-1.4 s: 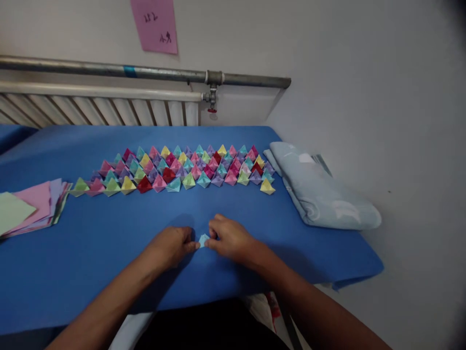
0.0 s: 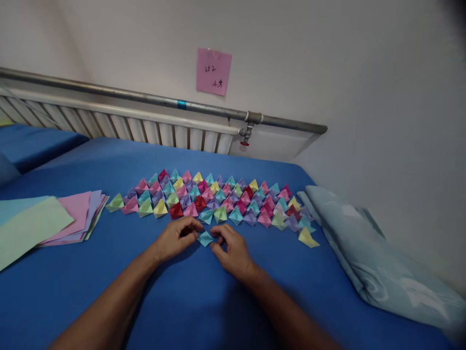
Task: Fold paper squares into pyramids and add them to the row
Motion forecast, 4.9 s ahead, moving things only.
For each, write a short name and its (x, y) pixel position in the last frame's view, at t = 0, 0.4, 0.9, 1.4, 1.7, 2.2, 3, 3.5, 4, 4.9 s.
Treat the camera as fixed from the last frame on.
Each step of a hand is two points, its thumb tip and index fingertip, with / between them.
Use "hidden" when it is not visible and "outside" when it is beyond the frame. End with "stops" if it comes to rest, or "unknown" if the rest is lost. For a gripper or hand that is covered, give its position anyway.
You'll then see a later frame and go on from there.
light blue origami pyramid: (205, 238) (206, 240) (205, 237) (206, 236) (206, 236) (204, 238) (204, 244) (205, 246) (204, 248) (200, 251)
left hand: (199, 233)/(202, 231) (204, 237)/(204, 239) (199, 233)/(197, 237) (206, 237)/(198, 234) (204, 237)/(202, 235) (197, 235)/(204, 221) (198, 238)/(208, 232) (199, 238)/(201, 240) (198, 238)/(200, 241) (197, 226)/(203, 225)
right hand: (214, 241)/(209, 232) (209, 237)/(204, 237) (214, 235)/(210, 239) (218, 237)/(216, 242) (217, 240)/(215, 244) (217, 247)/(214, 251) (209, 238)/(204, 239) (210, 238)/(208, 242) (209, 236)/(208, 242) (215, 248)/(207, 254)

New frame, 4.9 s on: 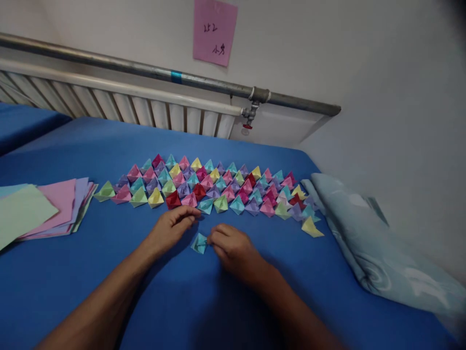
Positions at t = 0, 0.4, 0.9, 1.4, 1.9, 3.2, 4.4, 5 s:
left hand: (196, 218)/(202, 216) (199, 239)/(205, 238) (199, 238)/(204, 239) (201, 234)/(202, 240) (201, 235)/(198, 240) (200, 236)/(199, 239) (200, 234)/(199, 238) (188, 228)/(193, 228)
right hand: (216, 241)/(206, 247) (213, 235)/(206, 243) (211, 245)/(209, 237) (212, 235)/(211, 240) (211, 234)/(210, 237) (211, 236)/(209, 238) (211, 234)/(210, 237) (228, 233)/(225, 238)

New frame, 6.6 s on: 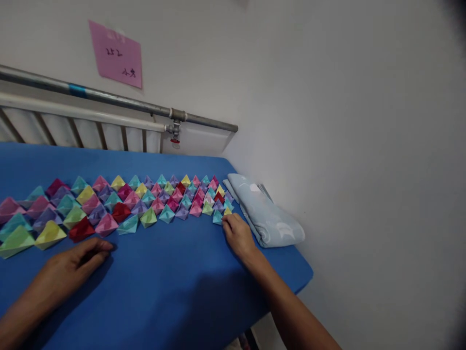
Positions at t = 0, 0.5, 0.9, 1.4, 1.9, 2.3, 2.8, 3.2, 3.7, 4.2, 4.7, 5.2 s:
light blue origami pyramid: (218, 218) (218, 217) (218, 217) (218, 217) (217, 216) (183, 252) (143, 291) stops
left hand: (106, 251)/(109, 249) (106, 251)/(109, 248) (106, 250)/(109, 248) (107, 253)/(112, 250) (113, 256)/(118, 252) (131, 263)/(136, 262) (141, 274)/(140, 273) (137, 285)/(135, 276) (138, 286)/(136, 281) (140, 287)/(141, 277) (138, 287)/(140, 278) (134, 288)/(138, 281)
right hand: (225, 220)/(219, 221) (225, 219)/(219, 217) (217, 251)/(210, 254) (226, 224)/(220, 220) (224, 223)/(218, 220) (198, 259)/(190, 261) (163, 276)/(158, 276) (154, 281)/(153, 272) (153, 281)/(148, 271) (150, 283)/(147, 269) (148, 283)/(147, 268) (146, 284)/(148, 268)

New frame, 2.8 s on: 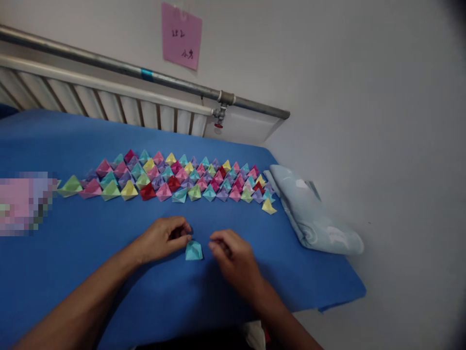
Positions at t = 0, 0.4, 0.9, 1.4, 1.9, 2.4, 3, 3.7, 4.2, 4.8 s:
light blue origami pyramid: (194, 251) (193, 251) (194, 251) (194, 251) (194, 251) (192, 251) (191, 252) (188, 250) (263, 208) (258, 204)
left hand: (192, 237)/(189, 237) (189, 245)/(186, 238) (188, 247)/(185, 242) (189, 248)/(188, 241) (187, 247)/(187, 241) (184, 247)/(187, 243) (184, 247)/(186, 243) (179, 241)/(180, 234) stops
right hand: (210, 244)/(206, 243) (200, 246)/(200, 239) (199, 246)/(195, 237) (197, 247)/(194, 235) (195, 246)/(194, 234) (194, 247)/(195, 234) (198, 247)/(199, 236) (195, 261)/(189, 261) (268, 213)/(263, 212) (264, 208)/(259, 206)

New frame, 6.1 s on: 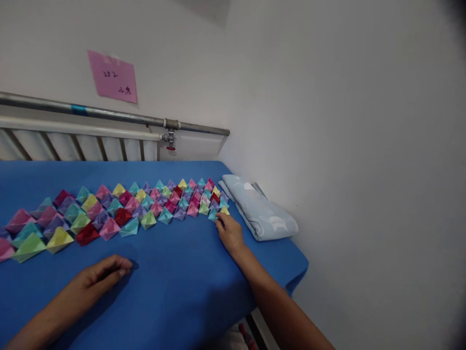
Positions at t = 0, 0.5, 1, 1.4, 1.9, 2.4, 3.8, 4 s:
left hand: (131, 270)/(133, 269) (130, 270)/(132, 270) (127, 274)/(134, 274) (108, 305)/(122, 297) (86, 343)/(103, 334) outside outside outside
right hand: (217, 220)/(213, 215) (222, 232)/(218, 234) (208, 250)/(205, 256) (204, 254)/(203, 258) (206, 258)/(204, 261) (211, 274)/(210, 257) (212, 269)/(213, 260) (212, 275)/(212, 264)

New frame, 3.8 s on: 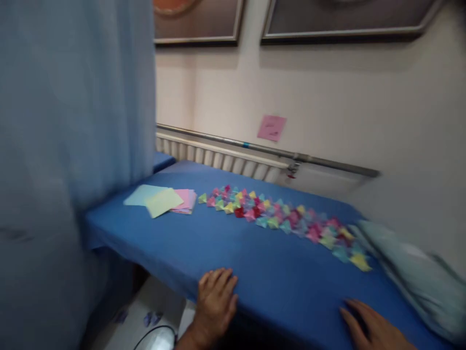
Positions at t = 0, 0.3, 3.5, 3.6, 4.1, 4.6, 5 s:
pale green paper square: (163, 201) (163, 201) (163, 201) (163, 201) (154, 196) (157, 202) (219, 254)
left hand: (229, 292)/(234, 278) (225, 293)/(234, 277) (163, 214)/(157, 208) (163, 215)/(156, 209) (160, 213)/(151, 215) (150, 212)/(152, 210) (215, 272)/(220, 272)

